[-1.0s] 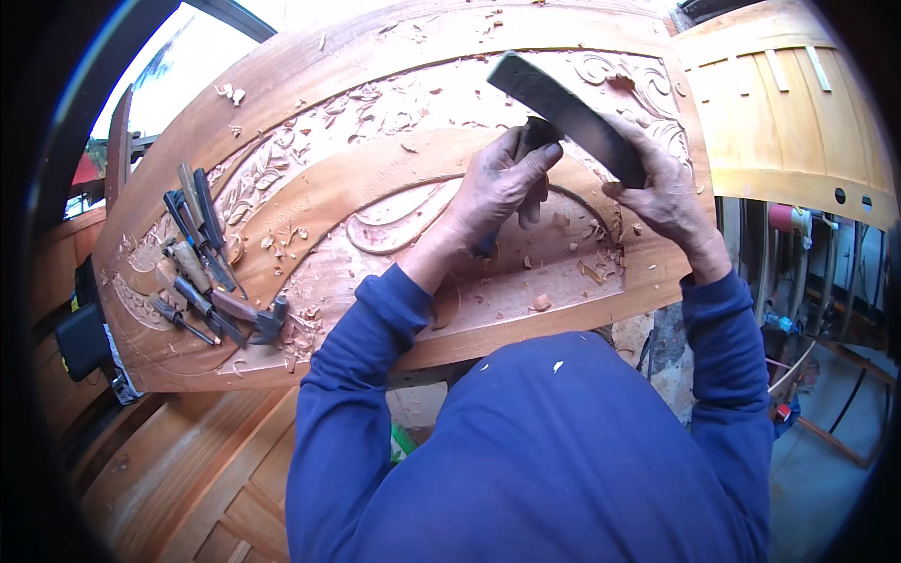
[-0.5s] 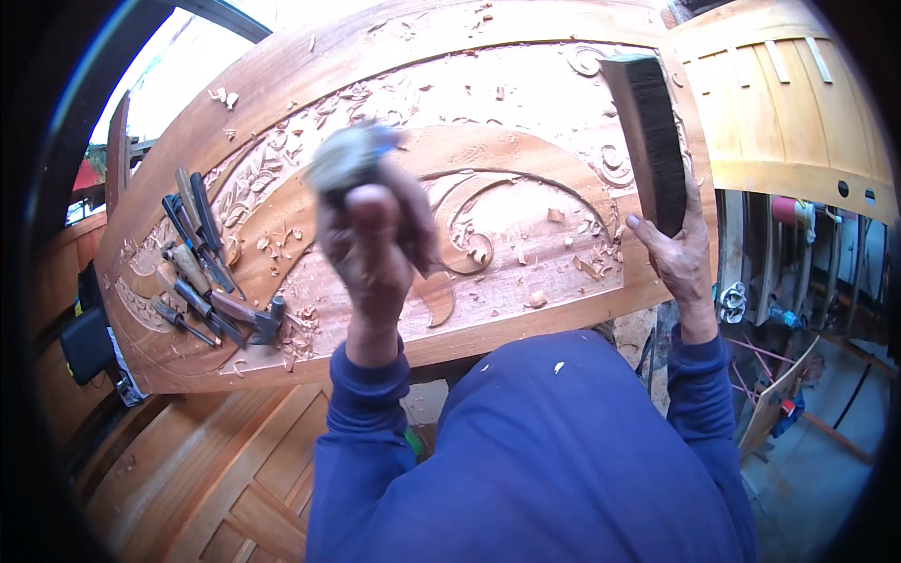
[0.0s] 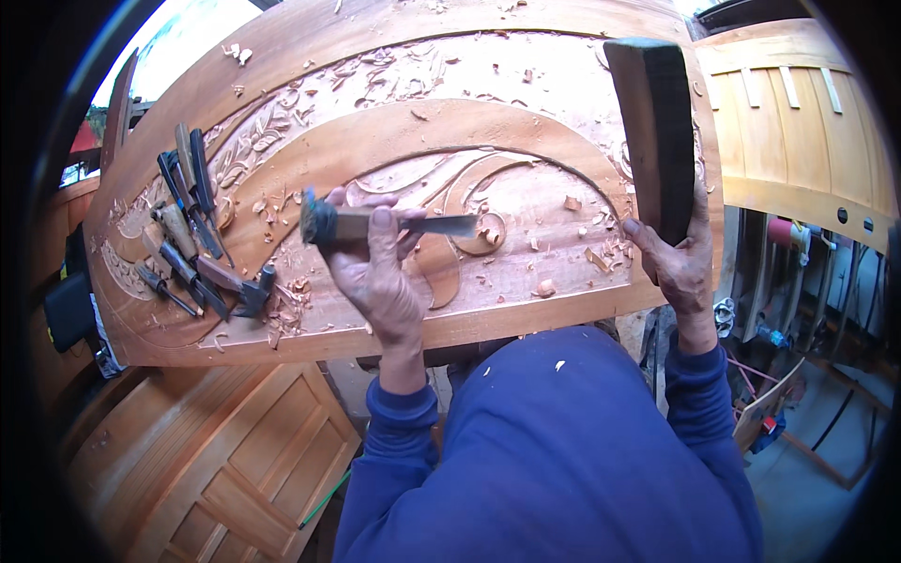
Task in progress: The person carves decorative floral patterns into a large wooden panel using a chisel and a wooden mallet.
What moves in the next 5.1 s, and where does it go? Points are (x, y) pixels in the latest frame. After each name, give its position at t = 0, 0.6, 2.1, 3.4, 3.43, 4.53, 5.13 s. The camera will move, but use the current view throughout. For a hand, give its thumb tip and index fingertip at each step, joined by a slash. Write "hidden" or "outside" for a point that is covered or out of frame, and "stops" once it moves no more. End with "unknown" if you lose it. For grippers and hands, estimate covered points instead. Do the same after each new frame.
wide wood-handled carving chisel: (383, 224) (399, 222) (438, 157) (506, 151) (507, 151) (440, 140) (435, 151)
dark wooden block mallet: (656, 138) (655, 96) (396, 19) (595, 24) (559, 39) (673, 110) (585, 13)
left hand: (379, 213)/(340, 192) (417, 208)/(362, 195) (452, 147)/(432, 126) (525, 147)/(518, 124) (529, 148)/(522, 124) (453, 131)/(440, 103) (446, 142)/(429, 118)
right hand: (629, 227)/(667, 167) (595, 181)/(638, 83) (493, 37)/outside (609, 88)/(607, 28) (612, 111)/(600, 47) (651, 198)/(690, 134) (507, 10)/outside

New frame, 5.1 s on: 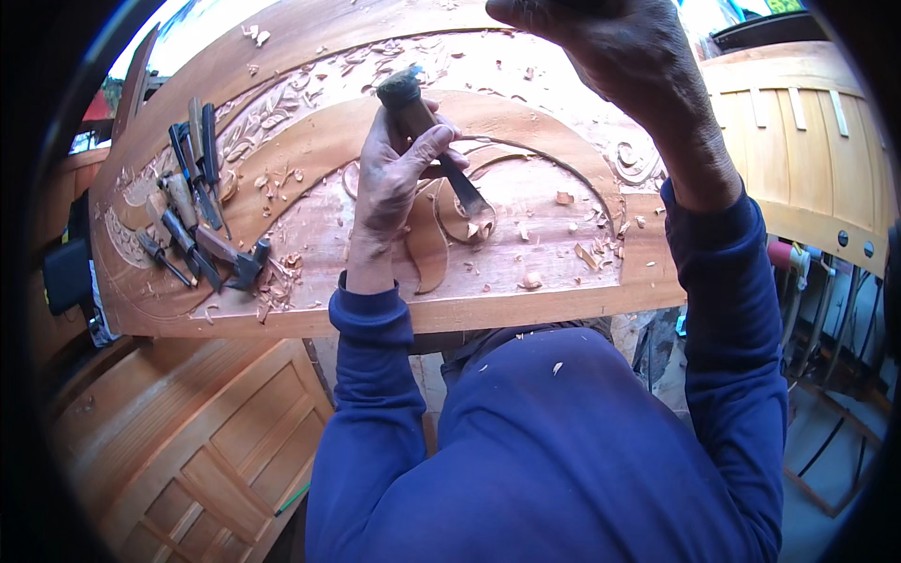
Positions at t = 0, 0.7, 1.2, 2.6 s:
wide wood-handled carving chisel: (431, 139) (450, 138) (478, 139) (319, 254)
dark wooden block mallet: (570, 7) (439, 18) (542, 16) (742, 203)
left hand: (441, 130)/(427, 108) (467, 128)/(451, 104) (497, 129)/(492, 108) (308, 244)/(309, 230)
right hand: (495, 3)/outside (524, 58)/outside (567, 77)/(557, 15) (682, 222)/(693, 216)

